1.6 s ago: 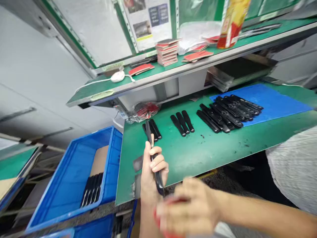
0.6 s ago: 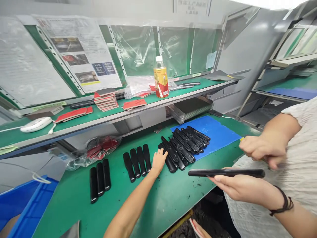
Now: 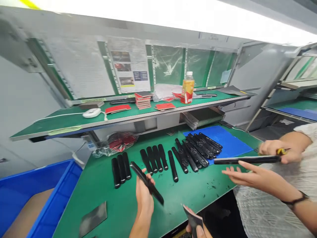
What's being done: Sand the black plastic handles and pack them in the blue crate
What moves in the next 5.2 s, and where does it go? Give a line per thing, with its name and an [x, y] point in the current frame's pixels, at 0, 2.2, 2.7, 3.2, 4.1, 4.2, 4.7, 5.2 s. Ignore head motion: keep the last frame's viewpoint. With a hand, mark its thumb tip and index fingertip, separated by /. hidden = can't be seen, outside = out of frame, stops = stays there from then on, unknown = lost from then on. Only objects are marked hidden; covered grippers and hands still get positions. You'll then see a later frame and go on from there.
red and grey sanding pad: [193, 219] [160, 192] outside outside [136, 174] [149, 165] [144, 237] [163, 160]
black plastic handle: [147, 183] [80, 226] [121, 214] [157, 203] [115, 179] [111, 182] [133, 186] [123, 208]
left hand: [144, 173]/[146, 169] [102, 235]/[110, 222] unknown
right hand: [236, 186]/[227, 179] [164, 200]/[161, 190] outside unknown

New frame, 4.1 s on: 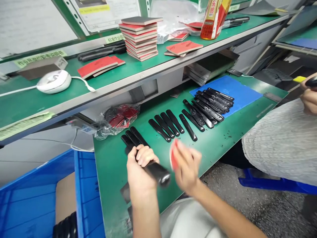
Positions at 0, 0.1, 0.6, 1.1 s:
red and grey sanding pad: [174, 155] [181, 139] [218, 215] [224, 136]
black plastic handle: [149, 165] [149, 172] [177, 168] [186, 200]
left hand: [140, 147]/[136, 153] [142, 147]/[136, 151] [163, 149]/[163, 159] [165, 170]/[170, 182]
right hand: [182, 160]/[179, 148] [183, 149]/[179, 138] [230, 215]/[218, 215] [239, 157]/[241, 158]

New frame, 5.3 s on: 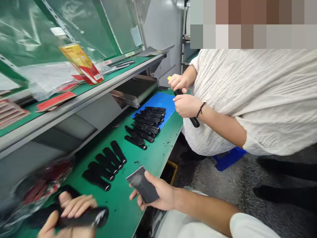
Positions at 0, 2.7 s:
red and grey sanding pad: [143, 184] [125, 186]
black plastic handle: [74, 217] outside
left hand: [73, 201]/[64, 197] [54, 220]/[52, 222]
right hand: [148, 169]/[130, 189] [126, 197]/[122, 189]

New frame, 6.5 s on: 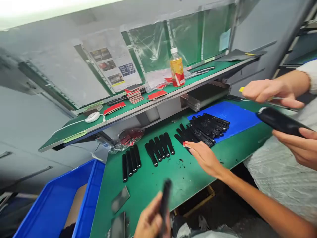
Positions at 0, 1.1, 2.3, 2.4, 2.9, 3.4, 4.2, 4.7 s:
red and grey sanding pad: [187, 146] [177, 224] [169, 160] [184, 167] [184, 189] [148, 233] [116, 202] [138, 163]
black plastic handle: [164, 206] [151, 184] [142, 187] [140, 185] [150, 178] [127, 182] [104, 181] [100, 176]
left hand: [161, 212]/[163, 189] [141, 168]/[139, 179] [131, 166]/[129, 175] [130, 162]/[133, 162] [140, 160]/[144, 158] [116, 166]/[125, 157] [102, 169]/[99, 168] [103, 170]/[103, 170]
right hand: [186, 153]/[180, 148] [181, 183]/[185, 183] [174, 171]/[182, 172] [180, 163]/[184, 164] [190, 202]/[179, 181] outside/[144, 236] [108, 225]/[106, 226] [142, 167]/[136, 159]

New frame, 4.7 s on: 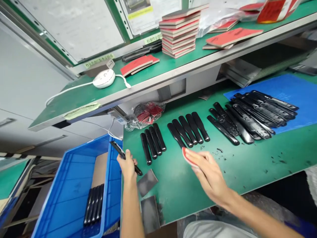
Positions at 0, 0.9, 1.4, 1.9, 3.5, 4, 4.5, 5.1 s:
red and grey sanding pad: [190, 158] outside outside outside hidden hidden hidden hidden
black plastic handle: [126, 158] [142, 150] stops
black plastic handle: [223, 121] [227, 116] [270, 185] [274, 235] hidden hidden hidden hidden
left hand: [130, 152]/[129, 151] [242, 111]/[232, 111] [292, 191]/[277, 180] [262, 213]/[272, 208] [308, 156]/[311, 151] [258, 170]/[265, 190] [301, 207]/[305, 236] [309, 185]/outside
right hand: [195, 166]/[187, 153] outside outside unknown

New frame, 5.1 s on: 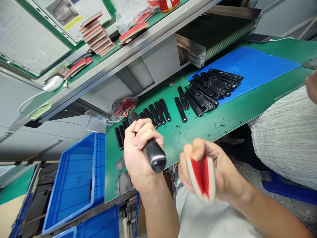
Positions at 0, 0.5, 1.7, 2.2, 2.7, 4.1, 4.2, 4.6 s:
red and grey sanding pad: [202, 177] [198, 121] [138, 158] [175, 156] [221, 152] [193, 154] [178, 179] [202, 116]
black plastic handle: [148, 143] [140, 144] [121, 121] [127, 115] [136, 116] hidden hidden hidden
black plastic handle: [181, 109] [181, 109] [181, 109] [181, 109] [181, 109] hidden [173, 143] [139, 162]
left hand: [140, 122]/[133, 133] [133, 120]/[128, 125] [129, 124]/[132, 128] [142, 120]/[137, 120] [185, 105]/[180, 104] unknown
right hand: [212, 185]/[189, 164] [200, 133]/[195, 123] [138, 175]/[131, 172] unknown

